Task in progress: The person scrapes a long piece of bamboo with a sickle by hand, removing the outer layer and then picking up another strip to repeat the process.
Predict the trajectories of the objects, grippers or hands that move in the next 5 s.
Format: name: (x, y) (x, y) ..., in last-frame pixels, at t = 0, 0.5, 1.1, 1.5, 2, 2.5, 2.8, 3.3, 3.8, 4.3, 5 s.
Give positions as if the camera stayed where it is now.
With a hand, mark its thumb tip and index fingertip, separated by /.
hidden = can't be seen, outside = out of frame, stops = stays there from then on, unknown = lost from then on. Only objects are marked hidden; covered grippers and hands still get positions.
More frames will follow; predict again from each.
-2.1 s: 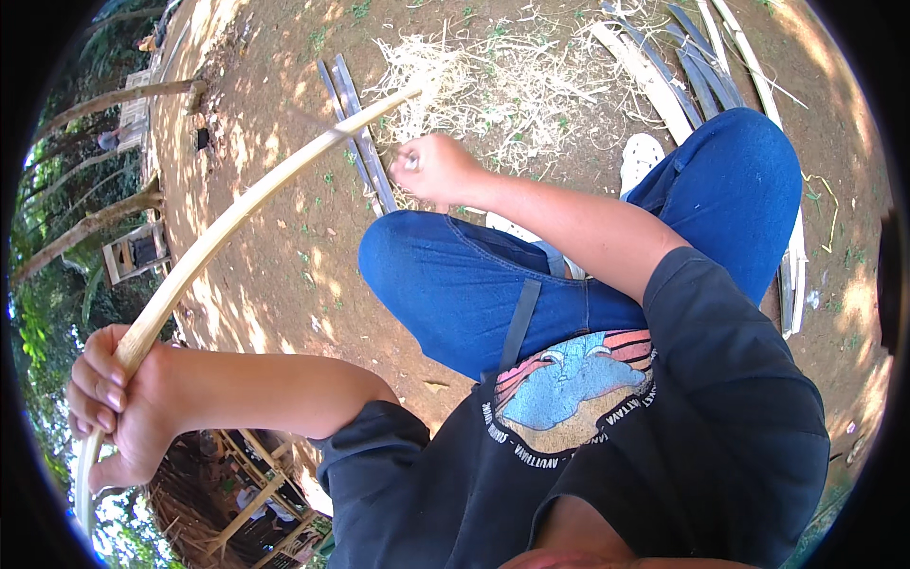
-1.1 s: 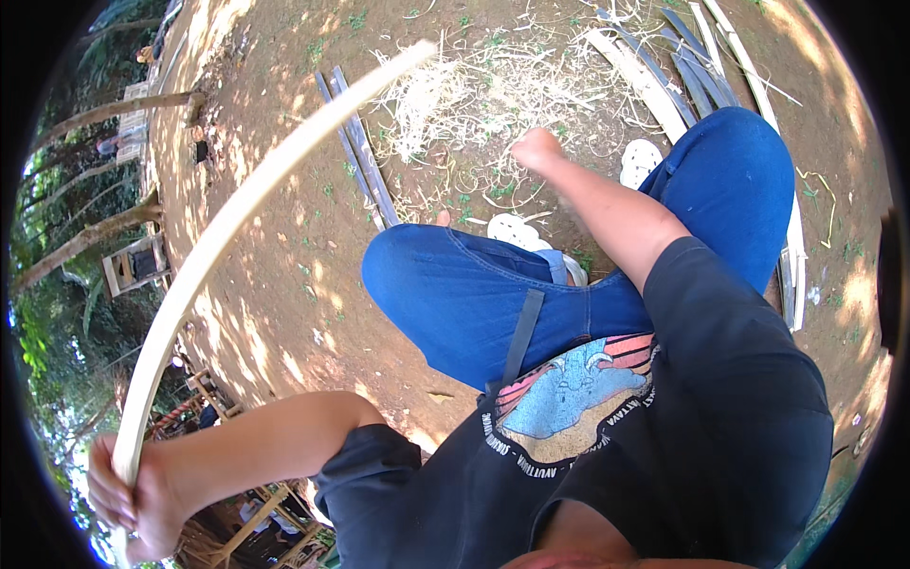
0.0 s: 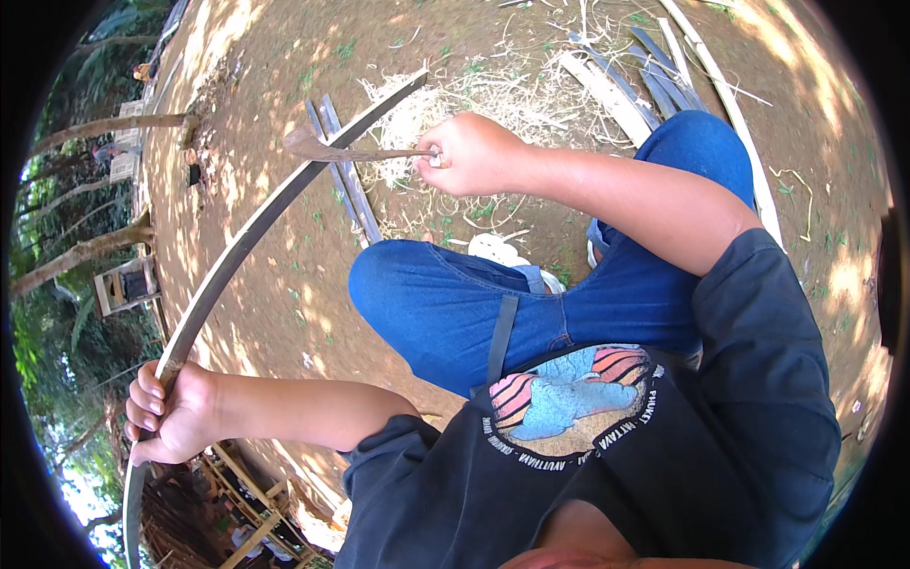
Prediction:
curved sickle with wooden handle: (391, 154) (343, 224) (397, 138) (439, 109) (456, 96) (506, 81) (424, 121) (459, 118) (468, 98) (445, 103) (488, 106)
long bamboo strip, dark on one side: (235, 253) (228, 271) (215, 265) (215, 255) (209, 257) (200, 256) (211, 253) (177, 233) (208, 262) (313, 128) (326, 108)
left hand: (133, 465)/(137, 431) (134, 485)/(139, 440) (129, 505)/(126, 460) (108, 502)/(109, 462) (104, 516)/(105, 480) (101, 473)/(104, 445) (116, 428)/(121, 390) (111, 439)/(110, 413) (137, 293)/(153, 284) (338, 101)/(335, 89) (353, 104)/(353, 108)
right hand: (423, 166)/(428, 161) (384, 231)/(395, 225) (405, 166)/(421, 167) (446, 141)/(457, 142) (460, 121)/(466, 128) (505, 110)/(513, 110) (431, 144)/(442, 142) (464, 143)/(473, 144) (459, 138)/(475, 141) (441, 141)/(460, 145) (471, 142)/(490, 143)

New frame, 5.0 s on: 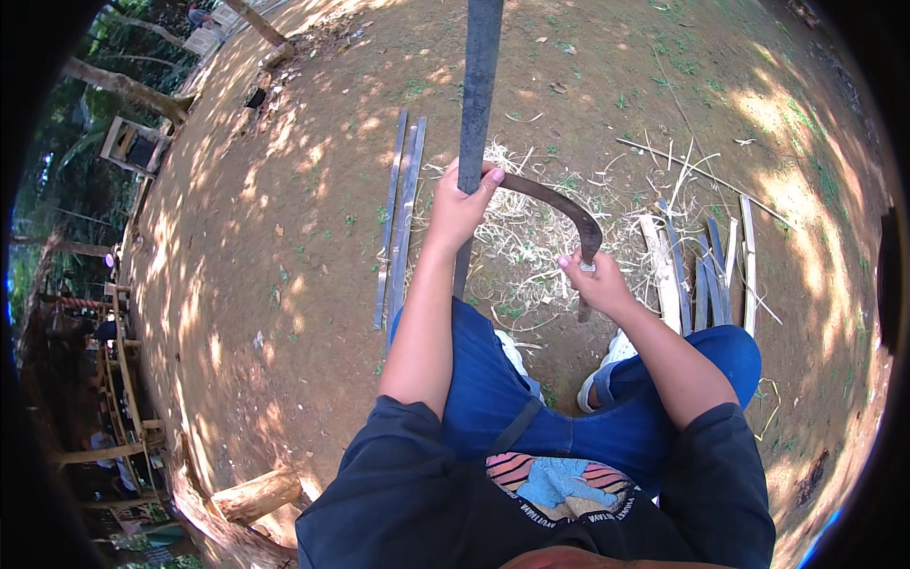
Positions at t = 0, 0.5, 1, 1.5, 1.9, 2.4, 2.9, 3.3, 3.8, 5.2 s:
curved sickle with wooden handle: (590, 242) (599, 256) (609, 267) (622, 251) (615, 247) (611, 237) (590, 218) (576, 211) (606, 223) (602, 209)
long bamboo strip, dark on one side: (471, 156) (500, 159) (474, 161) (476, 156) (467, 164) (462, 170) (454, 201) (452, 244) (455, 258) (457, 248)
left hand: (500, 172)/(491, 173) (518, 185)/(519, 176) (499, 180)/(502, 177) (500, 179)/(500, 179) (493, 173)/(495, 173) (487, 173)/(493, 171) (483, 165)/(483, 166) (473, 162)/(479, 168) (479, 156)/(484, 161) (479, 154)/(482, 156)
right hand: (561, 263)/(573, 271) (581, 261)/(581, 283) (596, 281)/(597, 274) (610, 262)/(611, 256) (615, 257)/(619, 245) (611, 242)/(618, 242) (593, 219)/(596, 218) (572, 215)/(582, 222) (600, 161)/(602, 161) (587, 199)/(596, 201)

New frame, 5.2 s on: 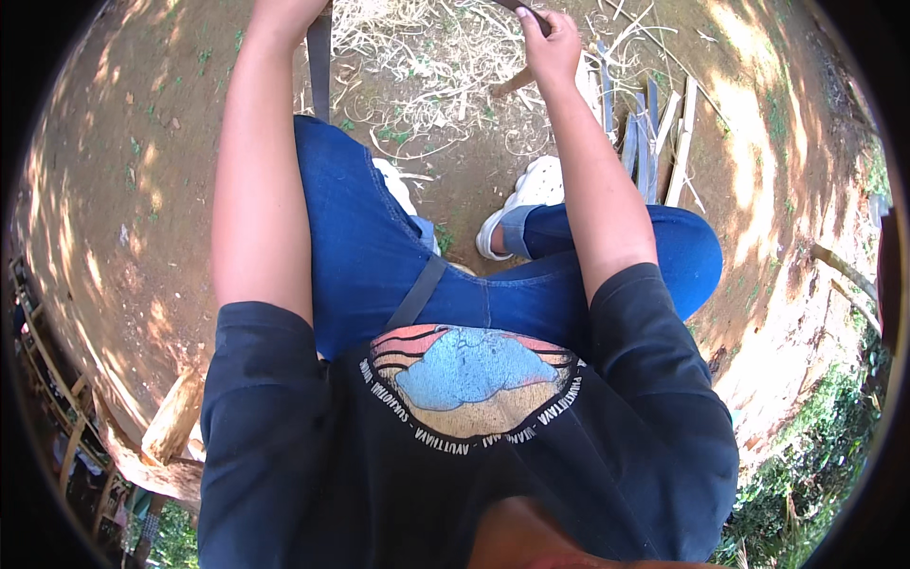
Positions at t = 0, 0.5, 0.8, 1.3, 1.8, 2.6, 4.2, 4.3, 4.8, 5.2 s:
curved sickle with wooden handle: (537, 23) (553, 51) (534, 41) (538, 48) (493, 62) (250, 96) (318, 26) hidden (406, 47) outside
long bamboo strip, dark on one side: (320, 43) (321, 45) (296, 44) outside (188, 29) (120, 43) outside outside outside outside
right hand: (520, 7)/(530, 13) (515, 73)/(522, 64) (502, 67)/(516, 69) (504, 65)/(509, 73) (457, 81)/(471, 88) (286, 166)/(328, 175) (308, 72)/(349, 89) (149, 128)/(245, 113) (397, 79)/(404, 91) (387, 31)/(390, 45)

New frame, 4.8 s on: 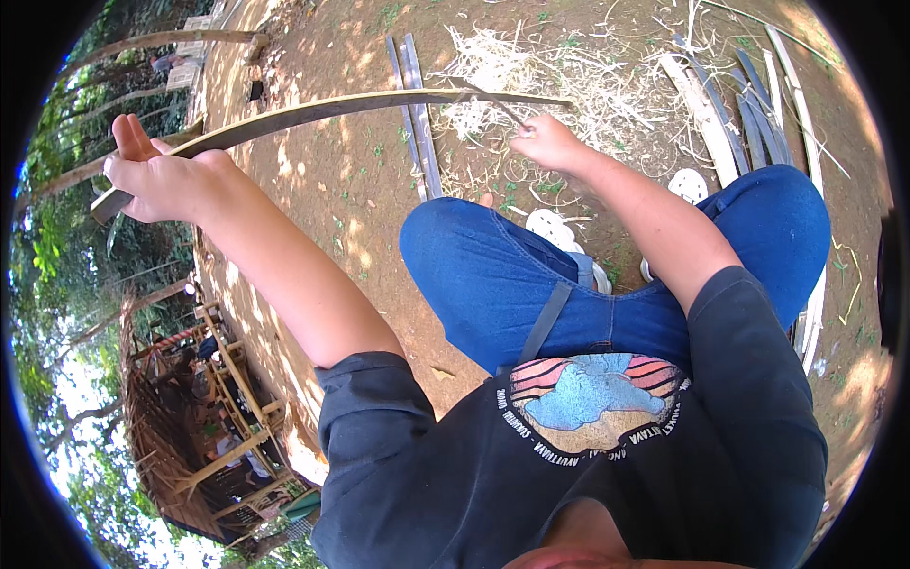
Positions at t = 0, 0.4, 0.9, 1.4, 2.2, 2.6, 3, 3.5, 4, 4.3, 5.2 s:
curved sickle with wooden handle: (512, 115) (461, 70) (498, 100) (387, 86) (397, 102) (495, 108) (529, 73) (362, 122) (538, 109) (337, 127) (402, 122)
long bamboo strip, dark on one side: (327, 108) (334, 92) (334, 89) (314, 88) (316, 93) (313, 94) (299, 90) (315, 92) (319, 113) (331, 94) (345, 93)
left hand: (112, 167)/(116, 171) (108, 146)/(117, 142) (104, 145)/(109, 147) (114, 129)/(116, 129) (120, 133)/(134, 133) (121, 133)/(131, 135) (110, 149)/(132, 131) (104, 184)/(130, 156) (126, 173)/(145, 161) (127, 149)/(142, 144) (125, 154)/(139, 152)
right hand: (516, 142)/(527, 149) (473, 116)/(484, 123) (493, 136)/(503, 142) (396, 142)/(433, 145) (417, 140)/(435, 141) (500, 139)/(507, 144) (522, 106)/(532, 114) (382, 161)/(410, 166) (541, 129)/(548, 134) (362, 162)/(391, 166) (405, 149)/(428, 156)

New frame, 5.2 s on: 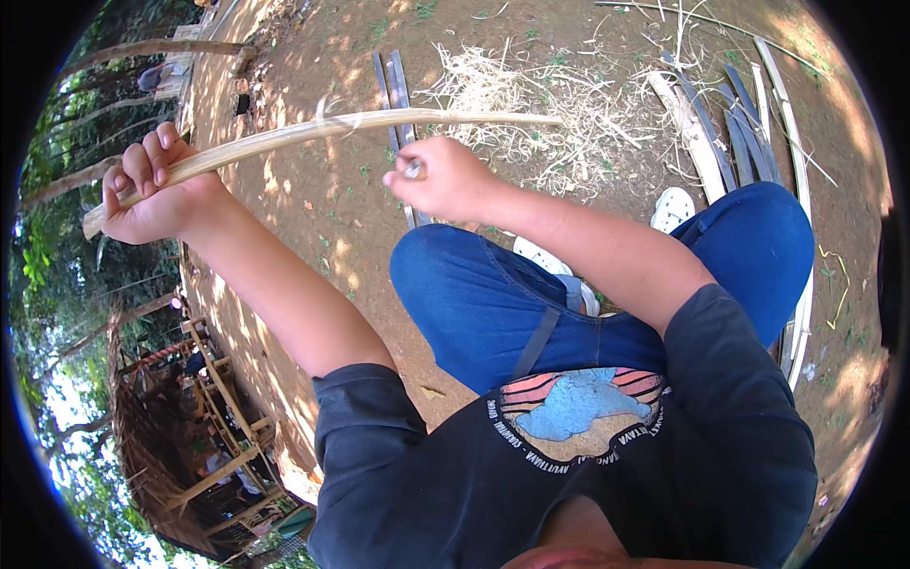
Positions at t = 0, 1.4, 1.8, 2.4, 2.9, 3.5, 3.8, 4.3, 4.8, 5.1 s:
curved sickle with wooden handle: (391, 154) (439, 76) (119, 109) (206, 7) outside (604, 50) (605, 49) (608, 58) (603, 78) (595, 80)
long bamboo strip, dark on one side: (334, 125) (319, 117) (340, 88) (340, 94) (338, 107) (358, 125) (372, 123) (301, 151) (410, 216) (431, 227)
left hand: (111, 189)/(125, 187) (198, 144)/(189, 129) (262, 101)/(248, 86) (231, 132)/(247, 115) (204, 193)/(239, 129) (214, 216)/(238, 144) (411, 112)/(390, 114) (273, 146)/(256, 146) (410, 210)/(411, 222) (449, 266)/(451, 264)
right hand: (394, 181)/(417, 188) (404, 118)/(428, 124) (97, 217)/(128, 144) (171, 123)/(222, 63) (525, 19)/(538, 18) (572, 70)/(584, 76) (576, 66)/(588, 75) (579, 78)/(592, 82) (587, 96)/(598, 99) (576, 103)/(588, 105)

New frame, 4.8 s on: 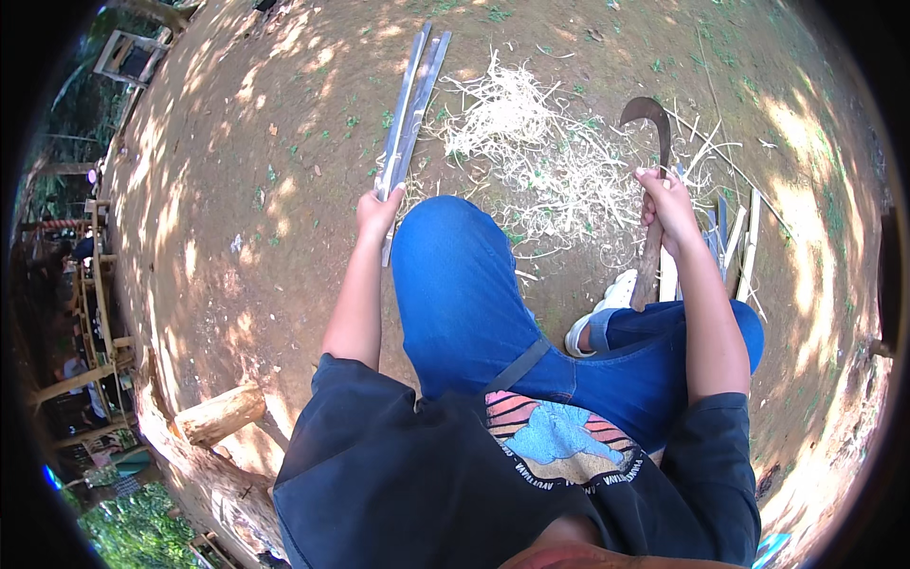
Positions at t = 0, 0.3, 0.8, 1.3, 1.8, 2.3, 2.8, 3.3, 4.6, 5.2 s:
curved sickle with wooden handle: (663, 168) (653, 165) (642, 173) (669, 148) (804, 332) (711, 369) (669, 370) (663, 360) (737, 267) hidden
long bamboo strip, dark on one side: (387, 185) (401, 206) (404, 146) (411, 108) stops
pale bamboo strip: (674, 328) (674, 328) (674, 328) (674, 328) (674, 328) (674, 328) (674, 328) (656, 339) (714, 327) (840, 220)
left hand: (409, 179)/(397, 190) (413, 251)/(412, 250) (398, 199)/(388, 200) (429, 204)/(423, 189) (395, 192)/(399, 191) (436, 149)/(437, 150) (449, 140)/(450, 143) (435, 142)/(437, 146) (462, 159)/(465, 166) (565, 137)/(570, 125)
right hand: (644, 173)/(647, 179) (629, 173)/(634, 179) (619, 183)/(625, 191) (652, 150)/(650, 162) (849, 292)/(841, 296) (694, 366)/(694, 377) (650, 382)/(657, 388) (643, 367)/(645, 377) (720, 284)/(728, 288) unknown

